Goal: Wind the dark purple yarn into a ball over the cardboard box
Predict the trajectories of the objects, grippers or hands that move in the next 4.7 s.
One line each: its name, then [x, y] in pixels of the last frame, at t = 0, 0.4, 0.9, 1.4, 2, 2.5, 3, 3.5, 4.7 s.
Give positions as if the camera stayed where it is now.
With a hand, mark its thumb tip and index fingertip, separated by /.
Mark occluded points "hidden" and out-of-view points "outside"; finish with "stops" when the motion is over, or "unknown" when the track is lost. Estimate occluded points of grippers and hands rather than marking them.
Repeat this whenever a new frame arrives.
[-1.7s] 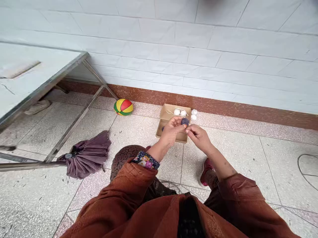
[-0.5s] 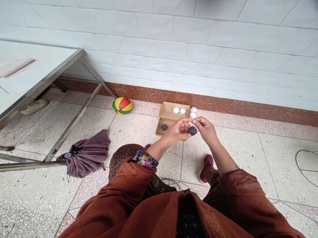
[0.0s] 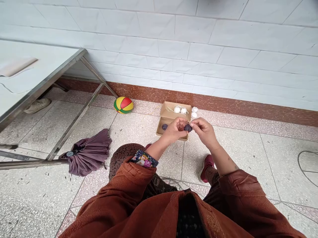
dark purple yarn ball: [188, 128] [181, 120] [184, 121] [187, 126] [187, 129] [181, 124] [183, 123] [188, 130] [181, 128]
left hand: [190, 133]/[187, 123] [184, 124]/[179, 118] [185, 125]/[182, 117] [188, 131]/[187, 119] [188, 135]/[187, 123] [183, 129]/[181, 122] [184, 127]/[182, 119] [188, 136]/[189, 119] [184, 133]/[185, 128]
right hand: [189, 124]/[190, 127] [183, 131]/[183, 134] [184, 128]/[184, 131] [188, 123]/[188, 127] [188, 122]/[188, 126] [183, 131]/[184, 132] [184, 129]/[186, 133] [188, 123]/[188, 126] [186, 129]/[185, 131]

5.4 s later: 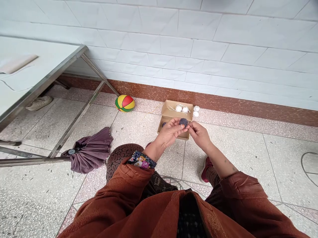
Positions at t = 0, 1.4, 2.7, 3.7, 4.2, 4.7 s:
right hand: [186, 127]/[186, 130] [184, 132]/[183, 134] [181, 134]/[181, 137] [182, 133]/[181, 135] [183, 132]/[182, 135] [183, 134]/[182, 137]

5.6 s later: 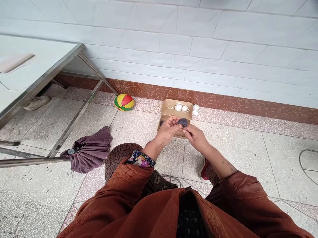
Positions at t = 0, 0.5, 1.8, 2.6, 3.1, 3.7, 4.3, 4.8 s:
dark purple yarn ball: [183, 123] [183, 122] [181, 124] [182, 123] [184, 125] [186, 126] [186, 129] [187, 129]
left hand: [183, 126]/[180, 121] [184, 127]/[180, 121] [183, 128]/[178, 122] [182, 125]/[177, 121] [184, 128]/[182, 121] [185, 129]/[185, 122] [185, 134]/[184, 126] [186, 132]/[187, 124]
right hand: [183, 130]/[182, 134] [184, 130]/[182, 133] [182, 133]/[183, 136] [183, 131]/[183, 134] [185, 128]/[184, 131] [187, 126]/[186, 129] [188, 123]/[188, 128] [186, 129]/[185, 131]

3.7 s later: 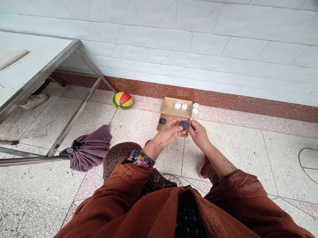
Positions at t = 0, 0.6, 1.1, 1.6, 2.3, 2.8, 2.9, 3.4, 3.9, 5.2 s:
dark purple yarn ball: [185, 125] [185, 128] [186, 128] [182, 127] [180, 122] [186, 128] [182, 124] [187, 132] [183, 128] [181, 126]
left hand: [184, 128]/[184, 121] [185, 132]/[183, 125] [186, 131]/[186, 122] [184, 130]/[182, 126] [181, 125]/[180, 119] [185, 132]/[185, 122] [182, 127]/[181, 120] [186, 136]/[187, 125] [186, 133]/[184, 126] [183, 129]/[183, 123]
right hand: [186, 125]/[185, 128] [187, 122]/[188, 127] [185, 127]/[185, 130] [185, 125]/[185, 128] [180, 131]/[180, 132] [186, 124]/[186, 127] [182, 128]/[182, 131] [186, 124]/[186, 128] [186, 128]/[185, 131] [182, 132]/[181, 134]

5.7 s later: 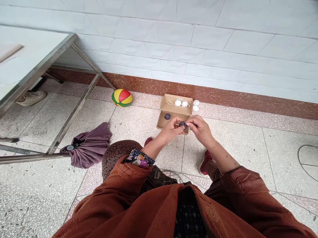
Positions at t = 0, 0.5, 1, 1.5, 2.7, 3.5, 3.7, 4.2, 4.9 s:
right hand: [186, 122]/[186, 126] [185, 123]/[186, 127] [182, 129]/[182, 132] [186, 122]/[187, 126] [182, 130]/[181, 132] [182, 129]/[182, 131] [187, 121]/[187, 125] [187, 121]/[187, 125] [184, 128]/[183, 130]

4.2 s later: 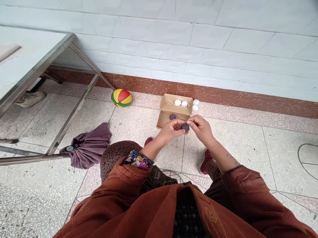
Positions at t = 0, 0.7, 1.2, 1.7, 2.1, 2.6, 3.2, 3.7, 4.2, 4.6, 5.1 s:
dark purple yarn ball: [185, 127] [182, 125] [179, 121] [183, 122] [191, 129] [197, 133] [198, 133] [186, 123] [194, 132] [187, 125] [186, 122]
left hand: [188, 132]/[186, 125] [186, 129]/[182, 124] [182, 123]/[177, 121] [184, 124]/[180, 121] [191, 132]/[188, 127] [198, 137]/[195, 130] [202, 137]/[198, 132] [191, 126]/[186, 122] [196, 136]/[196, 124] [188, 127]/[190, 120] [190, 125]/[186, 121]
right hand: [187, 121]/[187, 125] [184, 128]/[182, 130] [180, 133]/[180, 135] [184, 129]/[184, 131] [192, 123]/[192, 127] [198, 123]/[197, 126] [199, 125]/[198, 128] [192, 132]/[191, 132] [192, 123]/[194, 122] [191, 124]/[190, 123] [187, 126]/[190, 128]

